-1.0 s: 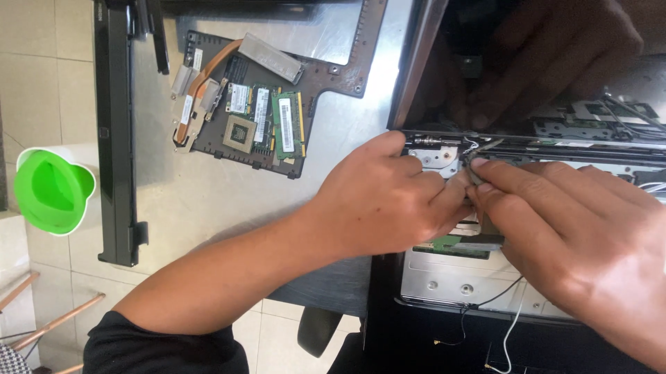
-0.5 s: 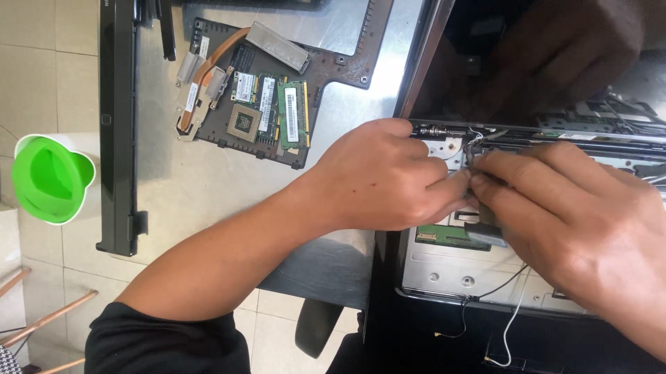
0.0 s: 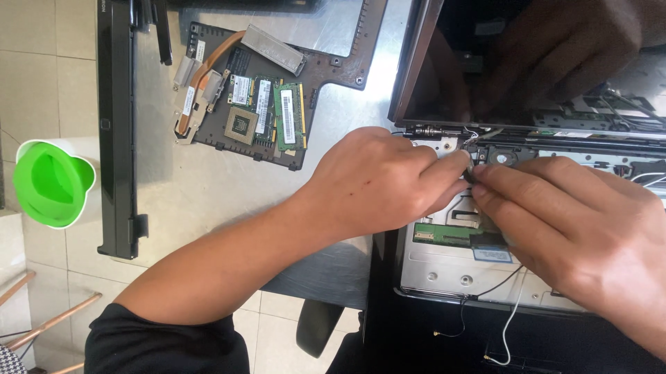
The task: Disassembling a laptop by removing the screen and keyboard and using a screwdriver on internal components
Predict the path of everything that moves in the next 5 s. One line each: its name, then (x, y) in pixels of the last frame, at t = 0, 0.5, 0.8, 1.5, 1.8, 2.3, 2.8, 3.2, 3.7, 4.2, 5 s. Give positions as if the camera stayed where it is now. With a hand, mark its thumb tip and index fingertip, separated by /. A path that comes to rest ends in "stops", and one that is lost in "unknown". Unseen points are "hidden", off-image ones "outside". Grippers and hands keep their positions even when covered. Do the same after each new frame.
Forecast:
grey display ribbon cable with blue tab: (473, 185) (479, 201) (476, 202) (471, 205) (471, 206) (471, 205) (473, 203) (478, 203) (474, 208) stops
left hand: (466, 178)/(445, 163) (431, 160)/(456, 163) (449, 181)/(454, 184) (420, 200)/(409, 224) (429, 209)/(409, 230) (438, 232)/(404, 237) (466, 230)/(417, 243) (424, 212)/(413, 241) (439, 229)/(415, 233) (428, 217)/(409, 225) (439, 218)/(409, 228)
right hand: (502, 212)/(476, 190) (498, 233)/(486, 237) (471, 251)/(482, 235) (466, 252)/(472, 251) (477, 248)/(471, 250) (467, 256)/(482, 270) (553, 268)/(538, 254) (514, 279)/(519, 264) (476, 239)/(485, 256) (481, 229)/(490, 242) (489, 233)/(484, 244)

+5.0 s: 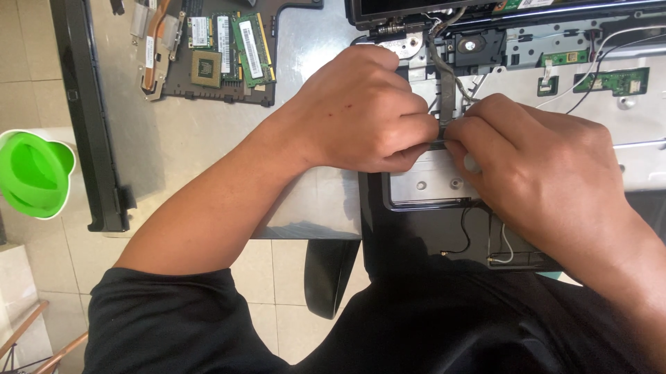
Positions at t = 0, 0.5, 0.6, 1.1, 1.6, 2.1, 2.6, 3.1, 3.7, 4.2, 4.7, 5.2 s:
left hand: (419, 119)/(390, 135) (414, 119)/(388, 136) (415, 120)/(389, 137) (418, 124)/(389, 139) (432, 139)/(381, 138) (428, 135)/(394, 140) (404, 123)/(386, 130) (404, 129)/(390, 136) (418, 140)/(388, 142) (366, 16)/outside (390, 43)/outside (391, 39)/outside
right hand: (470, 127)/(468, 138) (469, 126)/(468, 137) (468, 128)/(467, 137) (469, 131)/(467, 140) (467, 154)/(457, 146) (443, 154)/(460, 155) (445, 141)/(457, 142) (460, 122)/(461, 143) (455, 145)/(476, 167) (504, 124)/(490, 101) (484, 78)/(431, 46) (482, 112)/(447, 54)

